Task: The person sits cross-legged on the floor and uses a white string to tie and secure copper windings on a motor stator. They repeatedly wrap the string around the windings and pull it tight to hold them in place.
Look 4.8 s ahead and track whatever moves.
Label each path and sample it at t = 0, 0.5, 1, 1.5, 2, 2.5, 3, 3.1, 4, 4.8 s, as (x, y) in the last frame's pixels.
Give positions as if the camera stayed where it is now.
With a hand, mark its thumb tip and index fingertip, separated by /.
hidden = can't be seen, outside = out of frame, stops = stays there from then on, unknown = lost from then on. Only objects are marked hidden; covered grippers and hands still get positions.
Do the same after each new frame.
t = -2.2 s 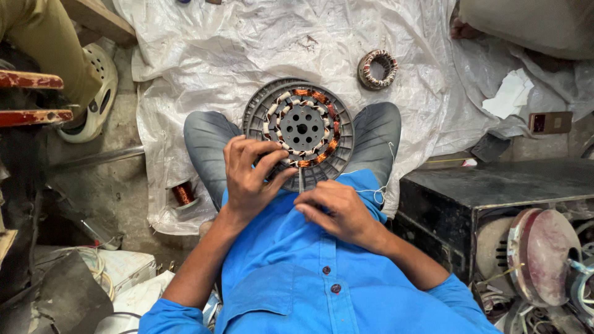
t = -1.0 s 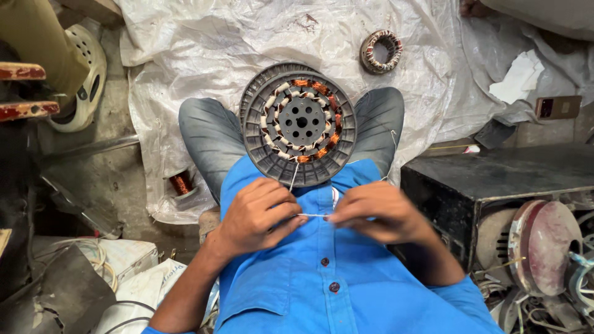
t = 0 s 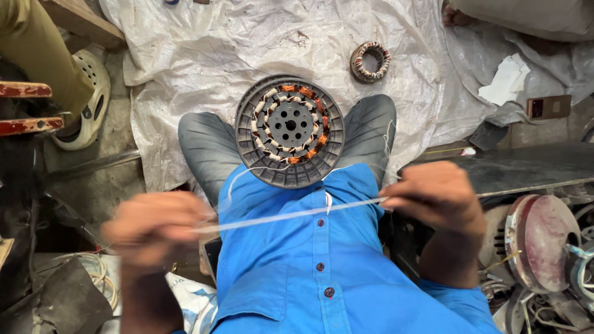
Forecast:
white string: (292, 215) (297, 179) (239, 195) (288, 214) (300, 199) (277, 185) (224, 162) (298, 197) (218, 161) (294, 178)
thin wire lacing needle: hidden hidden hidden hidden hidden (332, 174) (328, 176) (313, 170) (303, 179) (298, 154)
left hand: (183, 234)/(192, 223) (294, 225)/(293, 188) (85, 196)/(95, 204) (251, 228)/(252, 222) (259, 200)/(242, 168) (300, 220)/(293, 212) (314, 199)/(306, 182) (291, 181)/(283, 168) (288, 185)/(287, 187) (284, 168)/(277, 155)
right hand: (384, 204)/(387, 191) (306, 224)/(308, 212) (369, 190)/(372, 179) (325, 215)/(327, 205) (340, 222)/(338, 207) (331, 187)/(333, 178) (345, 167)/(347, 154) (332, 174)/(339, 148) (317, 188)/(321, 179) (314, 153)/(314, 150)

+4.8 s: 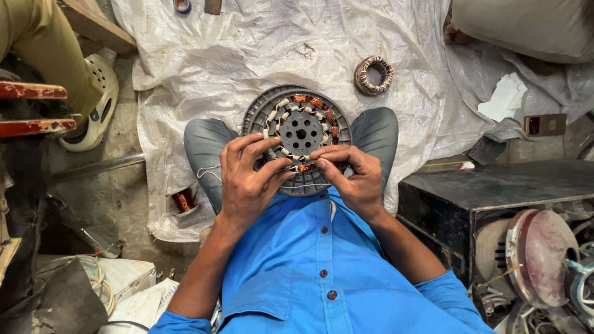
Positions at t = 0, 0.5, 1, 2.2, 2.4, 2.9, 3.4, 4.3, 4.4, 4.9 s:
white string: (302, 186) (304, 185) (304, 187) (224, 168) (301, 203) (310, 219) (263, 193) (271, 190) stops
left hand: (291, 176)/(286, 162) (299, 174)/(293, 164) (299, 175)/(293, 163) (309, 188)/(307, 183) (309, 189)/(307, 182) (301, 189)/(311, 174) (308, 210)/(311, 185) (157, 230)/(149, 215) (156, 228)/(148, 217) (208, 209)/(193, 210)
right hand: (322, 161)/(322, 159) (325, 155)/(325, 153) (322, 157)/(324, 156) (318, 197)/(314, 171) (301, 270)/(278, 246) (322, 271)/(314, 255) (317, 208)/(315, 194) (321, 192)/(318, 184) (319, 193)/(316, 185) (318, 199)/(316, 191)

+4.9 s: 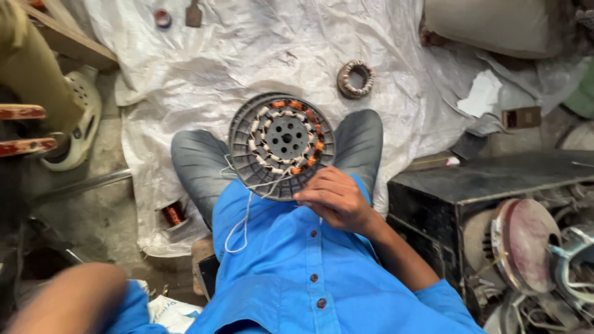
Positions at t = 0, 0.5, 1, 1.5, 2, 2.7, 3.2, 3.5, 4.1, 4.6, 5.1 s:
white string: (251, 198) (310, 194) (380, 199) (277, 183) (313, 194) (342, 163) (268, 177) (254, 181) (270, 200) (270, 164) (275, 138)
left hand: (184, 223)/(169, 226) (279, 187)/(267, 184) (320, 246)/(316, 232) (341, 284)/(355, 267) (277, 190)/(269, 186) (217, 233)/(230, 221) (219, 268)/(243, 198) (212, 223)/(228, 207) (214, 127)/(240, 118) (223, 204)/(256, 179) (243, 108)/(252, 74)
right hand: (301, 204)/(297, 196) (380, 214)/(363, 209) (478, 110)/(469, 108) (297, 198)/(289, 190) (344, 228)/(334, 218) (485, 140)/(468, 147) (368, 169)/(370, 166) (273, 243)/(265, 230) (332, 203)/(331, 196) (408, 141)/(422, 133) (292, 197)/(282, 189)

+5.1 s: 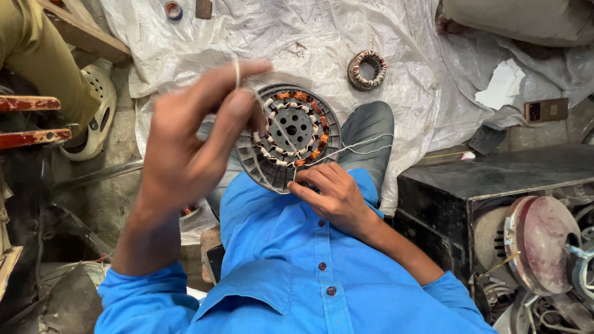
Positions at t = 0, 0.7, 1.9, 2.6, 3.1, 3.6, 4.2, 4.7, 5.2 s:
white string: (283, 132) (268, 143) (269, 141) (280, 142) (275, 137) (274, 135) (271, 132) (276, 140) (400, 145)
left hand: (250, 101)/(260, 66) (129, 37)/(121, 14) (289, 212)/(287, 199) (287, 164)/(279, 157) (292, 170)/(284, 165) (292, 168)/(284, 162) (294, 177)/(292, 163) stops
right hand: (300, 192)/(290, 184) (300, 189)/(302, 182) (299, 189)/(295, 180) (309, 188)/(309, 182) (294, 165)/(294, 155) (295, 159)/(296, 149) (290, 150)/(291, 142) (312, 169)/(325, 152) (520, 127)/(518, 131)

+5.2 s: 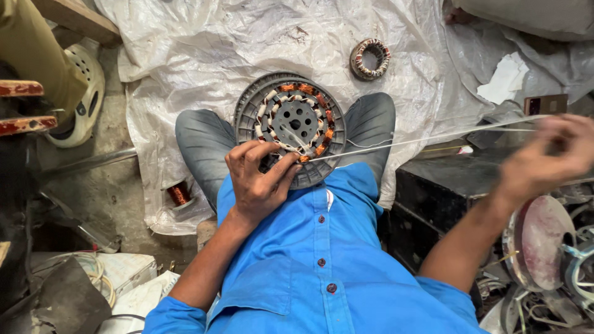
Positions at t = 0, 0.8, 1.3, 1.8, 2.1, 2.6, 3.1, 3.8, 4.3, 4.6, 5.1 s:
white string: (408, 142) (316, 163) (333, 156) (300, 175) (298, 172) (295, 170) (296, 177) (309, 205) (314, 193) (319, 195) (324, 194)
left hand: (298, 169)/(294, 157) (299, 167)/(296, 155) (297, 168)/(295, 156) (299, 169)/(296, 158) (297, 164)/(297, 154) (294, 160)/(294, 150) (293, 162)/(294, 151) (305, 207)/(312, 197) (314, 220)/(313, 213) stops
right hand: (533, 126)/(530, 131) (331, 174)/(336, 168) (349, 168)/(358, 146) (303, 195)/(303, 186) (298, 186)/(300, 180) (294, 187)/(297, 182) (293, 202)/(296, 195) (315, 217)/(316, 211) (342, 145)/(344, 138) (337, 141)/(337, 137) (339, 140)/(337, 132)

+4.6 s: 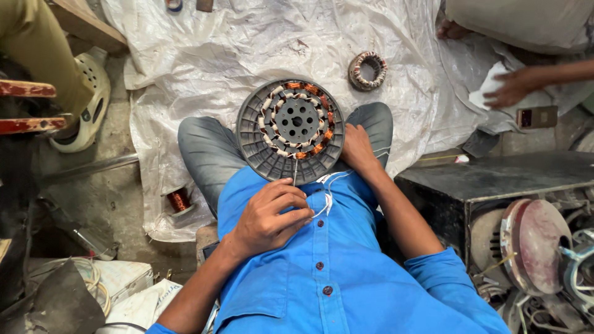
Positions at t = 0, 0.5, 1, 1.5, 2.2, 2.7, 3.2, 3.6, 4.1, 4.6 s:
white string: (320, 197) (325, 195) (325, 201) (321, 205) (316, 210) (321, 208) (319, 207) (316, 207) (318, 206) (293, 201)
thin wire lacing needle: hidden hidden (358, 156) (318, 184) (314, 185) (326, 155) (315, 149) (306, 146) (309, 147) hidden
left hand: (311, 221)/(310, 214) (311, 222)/(312, 215) (310, 189)/(313, 175) (308, 189)/(307, 175) (302, 193)/(304, 194) (306, 181)/(301, 177) (306, 179)/(300, 173) (302, 173)/(297, 163) (305, 176)/(304, 170) (314, 206)/(321, 182)
right hand: (334, 145)/(334, 141) (336, 145)/(334, 136) (362, 153)/(366, 145) (331, 187)/(334, 172) (322, 190)/(326, 176) (335, 155)/(339, 149) (321, 150)/(327, 146) (315, 140)/(316, 133) (314, 146)/(318, 131) (305, 268)/(288, 259)

